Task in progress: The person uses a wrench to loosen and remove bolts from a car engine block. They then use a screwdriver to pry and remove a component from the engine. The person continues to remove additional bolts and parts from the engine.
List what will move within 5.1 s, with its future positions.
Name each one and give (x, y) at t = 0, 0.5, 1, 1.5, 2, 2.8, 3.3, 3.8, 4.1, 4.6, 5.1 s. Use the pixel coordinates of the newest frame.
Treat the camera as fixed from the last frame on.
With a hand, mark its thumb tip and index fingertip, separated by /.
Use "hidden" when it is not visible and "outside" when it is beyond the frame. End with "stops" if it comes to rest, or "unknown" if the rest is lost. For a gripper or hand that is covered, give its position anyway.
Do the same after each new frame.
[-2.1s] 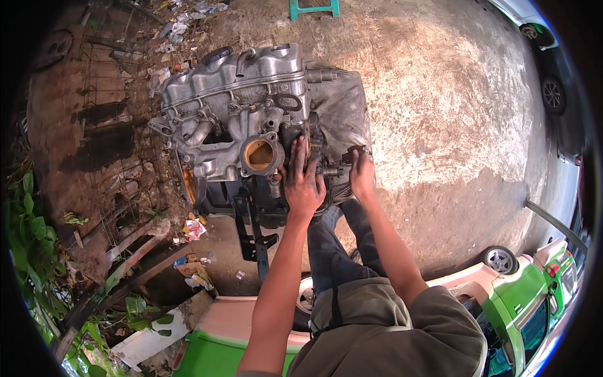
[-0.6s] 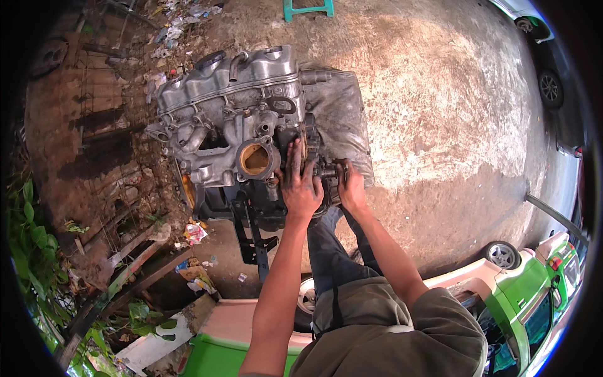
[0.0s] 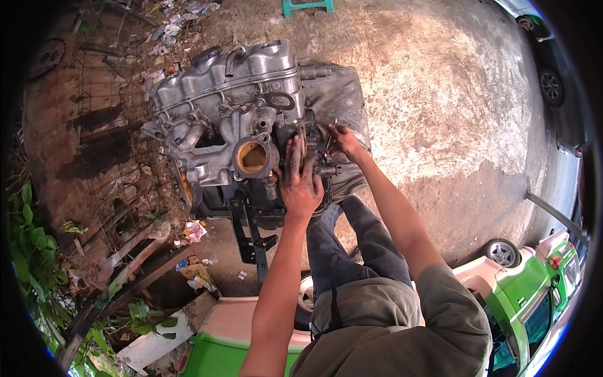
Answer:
silver combination wrench: (332, 138) (328, 133) (353, 147) (329, 136) (327, 136) (326, 136) (336, 170) (336, 137) (331, 135) (333, 171) (330, 148)
right hand: (328, 124)/(327, 135) (322, 130)/(328, 131) (350, 151)/(351, 149) (326, 125)/(328, 133) (325, 126)/(322, 131) (324, 127)/(322, 131) (340, 166)/(339, 159) (335, 124)/(333, 134) (329, 123)/(326, 131) (337, 169)/(336, 161) (320, 152)/(322, 152)

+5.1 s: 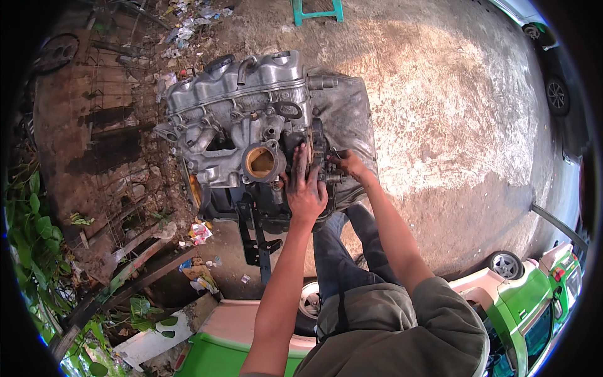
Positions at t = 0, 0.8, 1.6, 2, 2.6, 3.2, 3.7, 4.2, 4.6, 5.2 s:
silver combination wrench: (336, 156) (377, 164) (429, 179) (450, 138) (406, 4) outside outside outside outside outside
short dark bolt: hidden hidden (410, 187) (437, 144) (394, 8) outside outside outside hidden hidden
left hand: (316, 179)/(319, 168) (316, 174)/(318, 164) (408, 185)/(407, 180) (433, 149)/(432, 145) (393, 14)/(389, 11) outside outside outside outside outside
right hand: (327, 160)/(329, 160) (363, 168)/(363, 168) (418, 191)/(415, 185) (442, 147)/(438, 143) (403, 2)/(399, 7) outside outside outside outside outside

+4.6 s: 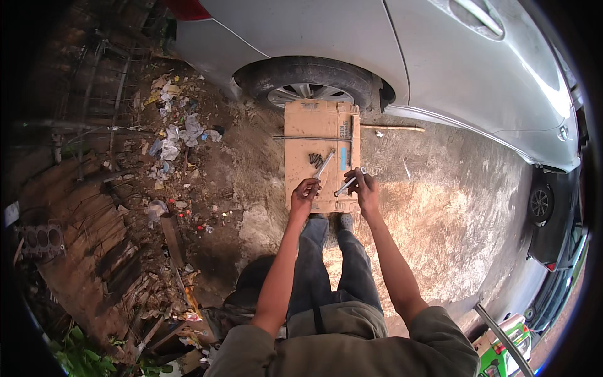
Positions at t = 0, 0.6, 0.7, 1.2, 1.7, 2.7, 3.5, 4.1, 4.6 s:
silver combination wrench: (349, 183) (386, 260) (388, 274) (382, 329) (381, 354) outside outside outside outside
left hand: (318, 184)/(319, 180) (346, 267)/(347, 260) (351, 283)/(351, 274) (354, 331)/(352, 330) (328, 364)/(330, 361) outside outside outside outside
right hand: (357, 168)/(346, 176) (387, 261)/(379, 262) (390, 277)/(383, 276) (394, 327)/(388, 326) (391, 356)/(387, 352) outside outside outside outside

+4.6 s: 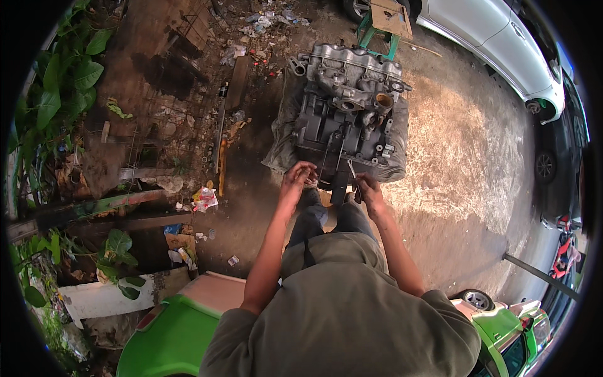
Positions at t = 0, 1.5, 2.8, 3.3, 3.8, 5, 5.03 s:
silver combination wrench: (353, 172) (267, 141) (305, 115) (309, 110) (307, 111) (300, 110) (300, 109)
left hand: (309, 168)/(315, 168) (270, 126)/(275, 121) (306, 114)/(308, 105) (308, 111)/(312, 103) (310, 114)/(308, 103) (303, 112)/(300, 109) (303, 110)/(301, 106)
right hand: (358, 179)/(354, 178) (328, 137)/(335, 127) (331, 135)/(333, 131) (331, 135)/(332, 132) (330, 136)/(331, 132) (325, 140)/(329, 136) (325, 140)/(329, 136)

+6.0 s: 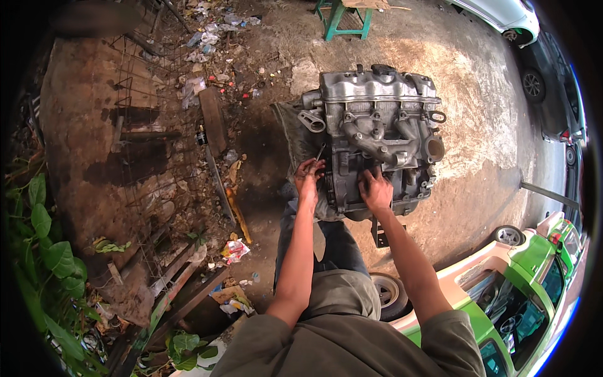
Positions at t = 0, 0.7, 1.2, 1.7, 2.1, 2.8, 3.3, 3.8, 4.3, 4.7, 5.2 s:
silver combination wrench: (318, 156) (324, 169) (327, 169) (326, 168) (325, 170) (323, 166) (326, 163) (314, 140) (316, 171) stops
left hand: (314, 161)/(314, 158) (324, 174)/(323, 161) (330, 179)/(324, 165) (325, 175)/(323, 174) (327, 180)/(326, 185) (331, 172)/(323, 180) (331, 166)/(322, 163) (313, 133)/(315, 136) (312, 157)/(312, 160) (314, 170)/(315, 173) (308, 176)/(309, 177)

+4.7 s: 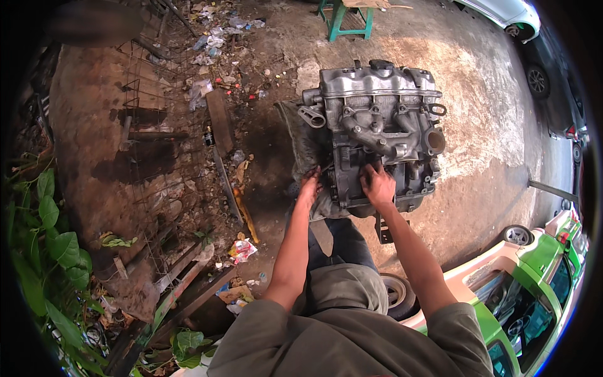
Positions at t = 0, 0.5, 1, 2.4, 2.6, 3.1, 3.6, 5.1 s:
silver combination wrench: (322, 171) (321, 168) (326, 166) (328, 164) (329, 162) (320, 151) (305, 176) (330, 167)
left hand: (318, 168)/(320, 171) (312, 173)/(313, 175) (322, 178)/(320, 172) (326, 178)/(324, 173) (329, 171)/(330, 168) (318, 132)/(318, 136) (302, 170)/(301, 168) (326, 171)/(328, 155)

